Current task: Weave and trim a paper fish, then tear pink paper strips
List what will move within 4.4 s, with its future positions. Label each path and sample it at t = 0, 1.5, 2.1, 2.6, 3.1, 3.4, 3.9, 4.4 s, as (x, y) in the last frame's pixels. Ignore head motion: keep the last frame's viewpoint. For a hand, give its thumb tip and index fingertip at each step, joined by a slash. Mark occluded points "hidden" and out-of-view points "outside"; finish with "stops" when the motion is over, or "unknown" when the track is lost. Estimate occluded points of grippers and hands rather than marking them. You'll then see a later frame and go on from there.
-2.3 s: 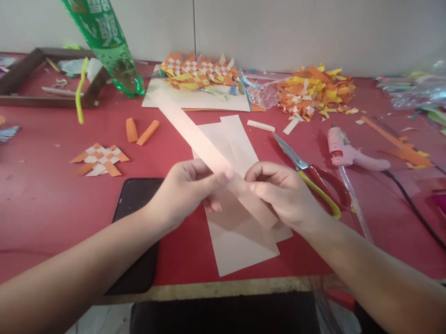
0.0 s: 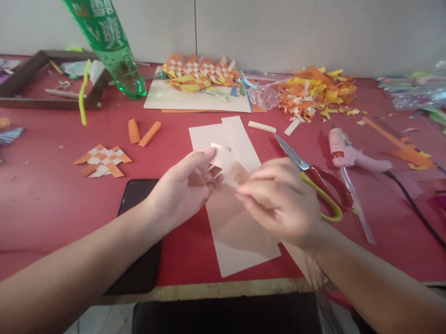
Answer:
long pale pink paper strip: (293, 249) (276, 246) (281, 258) (277, 242) (251, 200) (243, 194) (212, 157) (201, 151)
left hand: (216, 147)/(223, 151) (244, 184)/(235, 178) (244, 191)/(242, 195) (236, 173)/(231, 177) (201, 137)/(192, 150) (246, 189)/(232, 195) (218, 147)/(207, 161) (194, 128)/(183, 145)
right hand: (241, 193)/(237, 192) (243, 178)/(244, 180) (245, 187)/(248, 192) (247, 183)/(252, 188) (246, 187)/(248, 190) (245, 185)/(248, 188) (245, 183)/(248, 188) (250, 180)/(254, 185)

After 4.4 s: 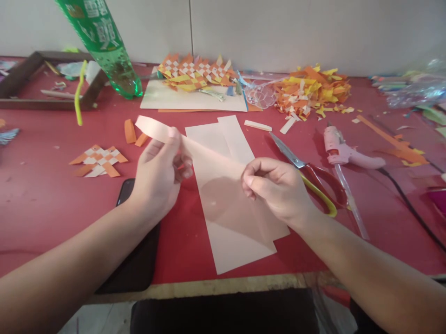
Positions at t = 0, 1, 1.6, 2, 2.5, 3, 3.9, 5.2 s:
long pale pink paper strip: (195, 150) (261, 230) (271, 227) (283, 230) (270, 243) (261, 257) stops
left hand: (188, 127)/(178, 144) (224, 168)/(224, 156) (233, 185)/(220, 146) (220, 159)/(212, 163) (230, 173)/(223, 174) (238, 191)/(234, 193) (237, 186)/(234, 194) (233, 181)/(231, 191)
right hand: (245, 179)/(248, 183) (246, 177)/(235, 195) (243, 187)/(232, 169) (241, 179)/(232, 165) (239, 173)/(230, 170) (235, 186)/(239, 190) (235, 185)/(239, 190) (238, 183)/(242, 190)

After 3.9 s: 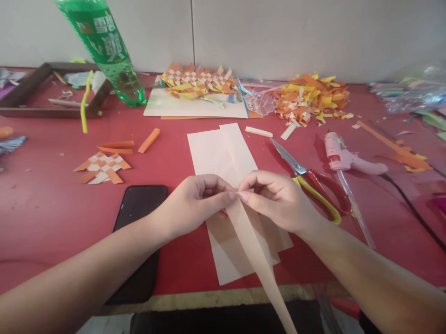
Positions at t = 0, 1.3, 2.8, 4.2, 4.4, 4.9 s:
long pale pink paper strip: (263, 267) (263, 268) (254, 253) (257, 249) (253, 237) (239, 236)
left hand: (239, 193)/(236, 201) (235, 188)/(233, 198) (234, 180)/(220, 187) (236, 185)/(231, 196) (232, 178)/(226, 188) (240, 187)/(237, 198)
right hand: (238, 192)/(241, 198) (240, 190)/(245, 198) (244, 180)/(255, 190) (247, 180)/(245, 191) (243, 182)/(246, 194) (247, 177)/(251, 190)

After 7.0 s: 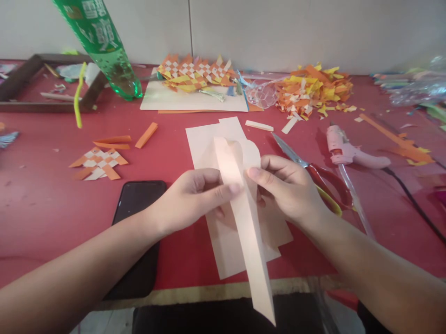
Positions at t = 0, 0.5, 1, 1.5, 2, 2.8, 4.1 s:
long pale pink paper strip: (245, 204) (244, 199) (244, 186) (246, 179) (249, 170) (254, 163) (253, 159)
left hand: (244, 188)/(238, 196) (239, 180)/(235, 189) (242, 185)/(242, 191) (244, 189)/(243, 204) (241, 184)/(242, 196) (237, 179)/(236, 194) (245, 191)/(245, 212)
right hand: (248, 167)/(258, 184) (244, 177)/(254, 190) (246, 181)/(252, 195) (247, 177)/(254, 188) (246, 183)/(256, 198) (248, 183)/(258, 199) (246, 193)/(251, 211)

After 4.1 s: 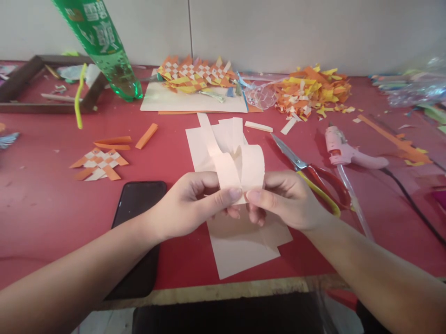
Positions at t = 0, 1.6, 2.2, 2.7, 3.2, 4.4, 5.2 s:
long pale pink paper strip: (252, 160) (254, 151) (239, 171) (249, 184) (253, 157) (266, 183) (265, 179)
long pale pink paper strip: (220, 160) (208, 160) stops
left hand: (244, 191)/(245, 212) (201, 151)/(198, 155) (227, 168)/(225, 174) (234, 179)/(224, 182) (211, 162)/(210, 151) (234, 184)/(231, 175) (232, 181)/(229, 168)

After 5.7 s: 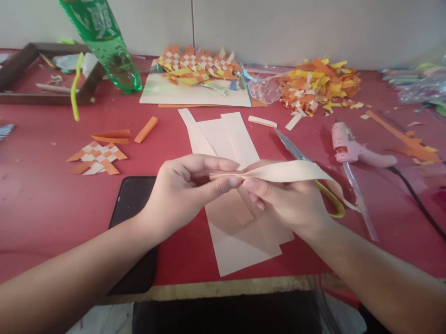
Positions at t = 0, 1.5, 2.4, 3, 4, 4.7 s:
long pale pink paper strip: (289, 171) (300, 162) (307, 157) (301, 165) (295, 156) (301, 160)
left hand: (240, 180)/(237, 168) (236, 173)/(229, 175) (230, 168)/(216, 161) (241, 183)/(243, 176) (242, 187)/(237, 193) (244, 183)/(236, 172)
right hand: (243, 179)/(234, 179) (249, 173)/(245, 182) (251, 167)/(251, 176) (246, 177)/(246, 190) (241, 178)/(244, 188) (247, 175)/(246, 183)

